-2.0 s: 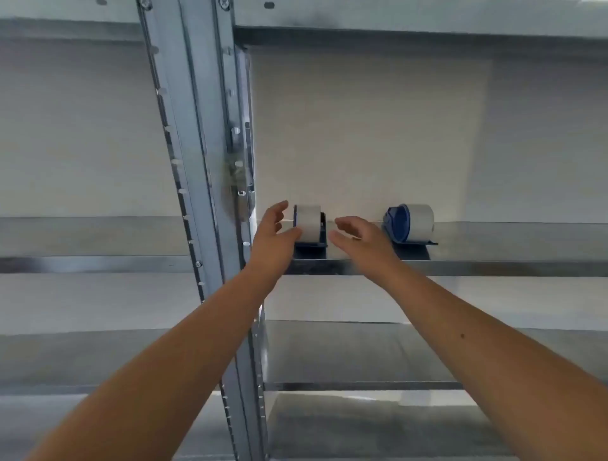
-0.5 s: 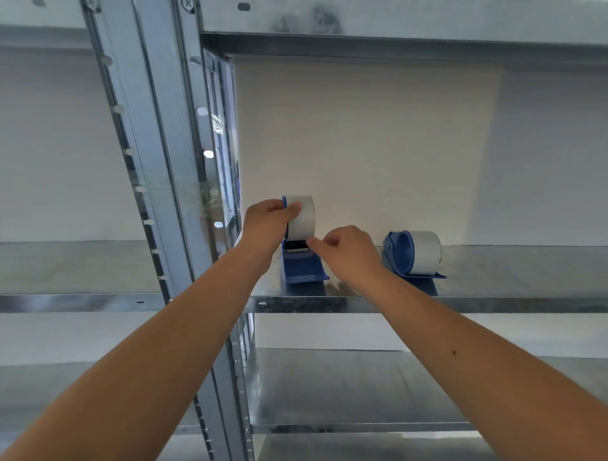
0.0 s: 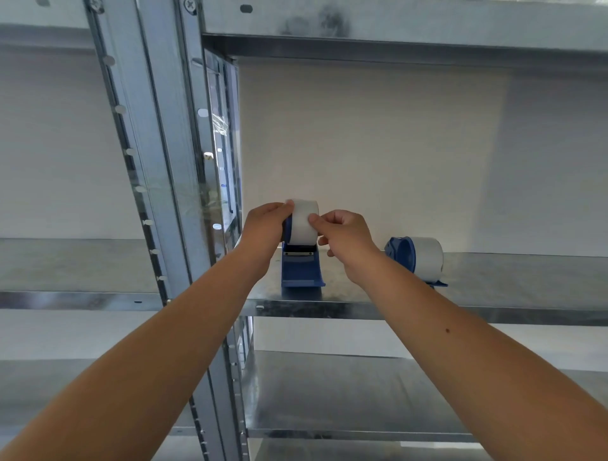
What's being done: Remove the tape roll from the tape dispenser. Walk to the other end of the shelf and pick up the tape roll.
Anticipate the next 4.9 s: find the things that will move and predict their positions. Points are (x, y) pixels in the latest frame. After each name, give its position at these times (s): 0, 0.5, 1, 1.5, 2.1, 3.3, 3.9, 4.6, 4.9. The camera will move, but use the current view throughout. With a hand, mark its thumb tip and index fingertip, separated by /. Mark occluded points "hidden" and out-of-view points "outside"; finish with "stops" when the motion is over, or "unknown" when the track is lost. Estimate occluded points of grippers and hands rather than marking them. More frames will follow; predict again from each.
white empty tape roll: (304, 222) (313, 223) (340, 259) (342, 261) hidden hidden hidden hidden hidden
left hand: (290, 199)/(289, 207) (283, 202)/(290, 216) (282, 202)/(284, 215) (285, 196)/(272, 194) (391, 205)/(371, 172) unknown
right hand: (310, 214)/(316, 226) (320, 211)/(322, 222) (340, 258)/(342, 265) (334, 234)/(339, 229) (438, 214)/(439, 195) unknown

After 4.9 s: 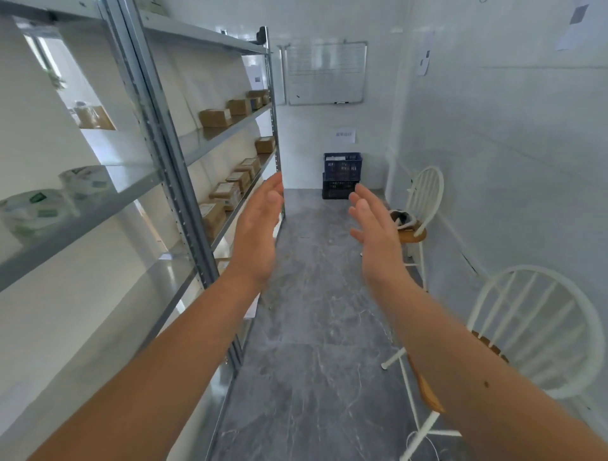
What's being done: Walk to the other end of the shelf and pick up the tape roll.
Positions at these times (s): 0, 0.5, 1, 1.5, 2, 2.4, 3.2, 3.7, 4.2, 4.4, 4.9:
clear tape roll with green print: (34, 213) (34, 213) (34, 213) (34, 213) (40, 207) (37, 220) (54, 192) (22, 237) outside outside hidden
left hand: (279, 185)/(284, 169) (257, 146)/(252, 135) (120, 154)/(111, 144) (26, 165)/(2, 161) (64, 166)/(58, 182) (54, 188)/(59, 196) (60, 159)/(72, 169) (12, 183)/(37, 200) outside unknown
right hand: (358, 199)/(354, 181) (313, 146)/(306, 137) (186, 151)/(173, 147) (101, 158)/(81, 155) (99, 148)/(87, 140) (105, 146)/(93, 139) (89, 140)/(71, 153) (55, 162)/(36, 194) outside outside unknown

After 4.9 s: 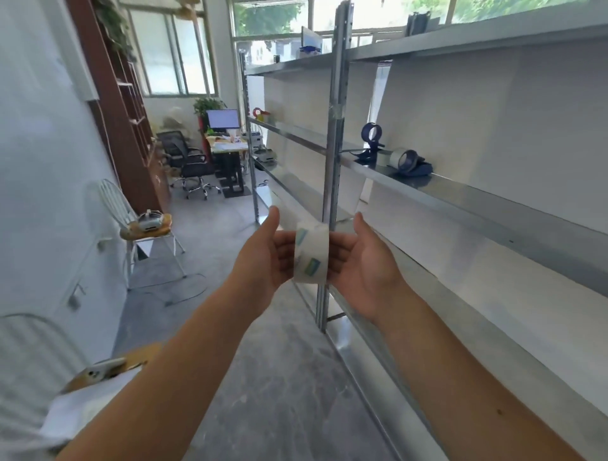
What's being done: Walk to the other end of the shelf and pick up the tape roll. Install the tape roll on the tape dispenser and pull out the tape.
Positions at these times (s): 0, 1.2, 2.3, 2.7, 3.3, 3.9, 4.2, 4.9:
blue tape dispenser: (370, 145) (370, 145) (370, 145) (370, 145) (370, 145) (370, 154) (370, 158) (362, 156)
clear tape roll with green print: (311, 253) (244, 194) (319, 148) (347, 140) (374, 141) (377, 137) (375, 138) (367, 135)
left hand: (274, 210)/(310, 242) (221, 172)/(241, 187) (308, 133)/(316, 143) (338, 125)/(345, 135) (357, 128)/(358, 131) (371, 122)/(366, 126) (369, 123)/(371, 130) (359, 125)/(362, 128)
right hand: (356, 216)/(314, 236) (260, 168)/(244, 185) (330, 130)/(320, 140) (350, 130)/(347, 130) (376, 133)/(376, 132) (380, 129)/(378, 129) (378, 128)/(379, 129) (363, 134)/(380, 122)

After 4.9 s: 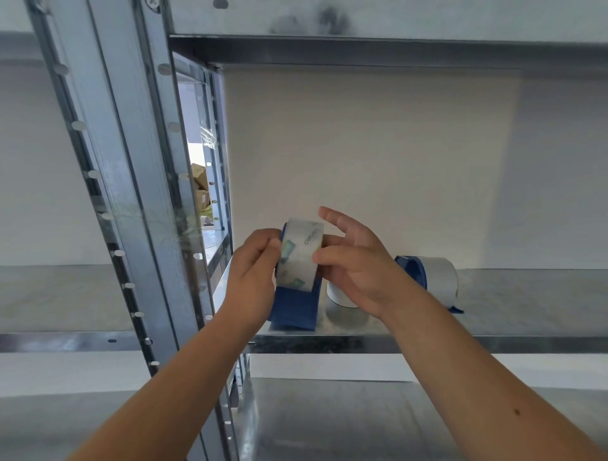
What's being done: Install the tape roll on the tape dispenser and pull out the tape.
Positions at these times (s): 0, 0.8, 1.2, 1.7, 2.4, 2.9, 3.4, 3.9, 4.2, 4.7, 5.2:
blue tape dispenser: (295, 299) (281, 223) (281, 222) (282, 221) (292, 239) (296, 241) (302, 238) (309, 243) (310, 242) (311, 236) (317, 238)
clear tape roll with green print: (299, 255) (289, 270) (294, 273) (293, 273) (305, 278) (297, 277) (296, 275) (300, 283) (295, 282) (275, 263) (270, 256)
left hand: (273, 238)/(293, 245) (298, 250)/(307, 252) (304, 263)/(301, 286) (306, 272)/(306, 283) (329, 290)/(327, 268) (329, 299)/(321, 272) (327, 292)/(321, 266) (327, 287)/(313, 266) (324, 289)/(318, 268) (294, 251)/(297, 244) (280, 238)/(296, 236)
right hand: (313, 260)/(319, 214) (309, 284)/(305, 226) (296, 235)/(290, 236) (298, 226)/(297, 239) (313, 192)/(313, 210) (317, 186)/(315, 205) (311, 172)/(310, 184) (328, 170)/(322, 183) (336, 171)/(330, 178) (344, 185)/(326, 177) (339, 217)/(327, 208)

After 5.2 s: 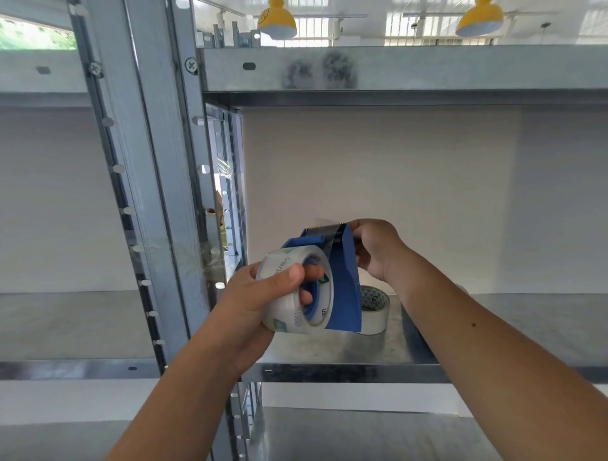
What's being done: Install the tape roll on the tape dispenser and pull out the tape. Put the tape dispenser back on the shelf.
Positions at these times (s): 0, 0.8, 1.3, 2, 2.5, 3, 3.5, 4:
blue tape dispenser: (338, 271) (336, 268) (325, 288) (312, 308) (312, 328) (308, 319) stops
clear tape roll with green print: (295, 290) (299, 272) (296, 262) (303, 293) (304, 309) stops
blue tape dispenser: (430, 304) (430, 304) (430, 304) (430, 304) (430, 304) (430, 304) (430, 304) (457, 332)
left hand: (304, 273)/(316, 267) (309, 248)/(319, 249) (292, 218)/(310, 234) (307, 255)/(307, 276) (314, 280)/(307, 302) (304, 281)/(283, 283) (440, 328)/(439, 314) (446, 295)/(432, 299)
right hand: (352, 244)/(340, 236) (343, 276)/(332, 272) (344, 303)/(331, 259) (309, 328)/(301, 310) (314, 350)/(331, 327) (337, 338)/(344, 327) (443, 294)/(440, 291) (463, 305)/(468, 286)

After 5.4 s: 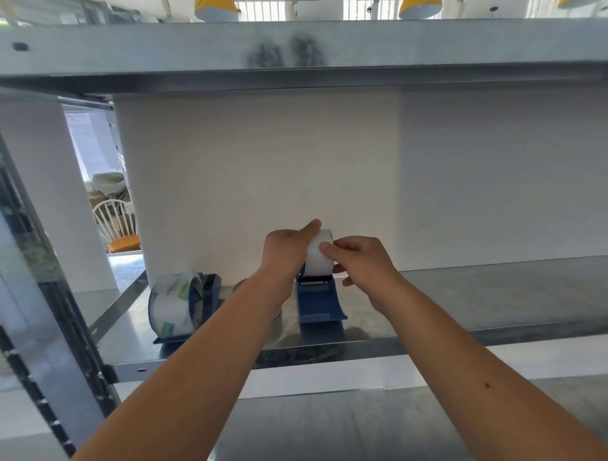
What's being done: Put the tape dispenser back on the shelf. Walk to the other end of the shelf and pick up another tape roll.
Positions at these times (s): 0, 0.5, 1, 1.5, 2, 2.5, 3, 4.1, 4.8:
white empty tape roll: (319, 253) (357, 249) (363, 288) (369, 287) (369, 287) hidden hidden hidden hidden
left hand: (318, 219)/(312, 245) (308, 214)/(296, 244) (310, 213)/(295, 246) (308, 210)/(302, 197) (506, 268)/(501, 245) outside unknown
right hand: (322, 243)/(323, 248) (361, 245)/(361, 250) (364, 284)/(363, 278) (371, 241)/(376, 220) (567, 302)/(577, 269) unknown

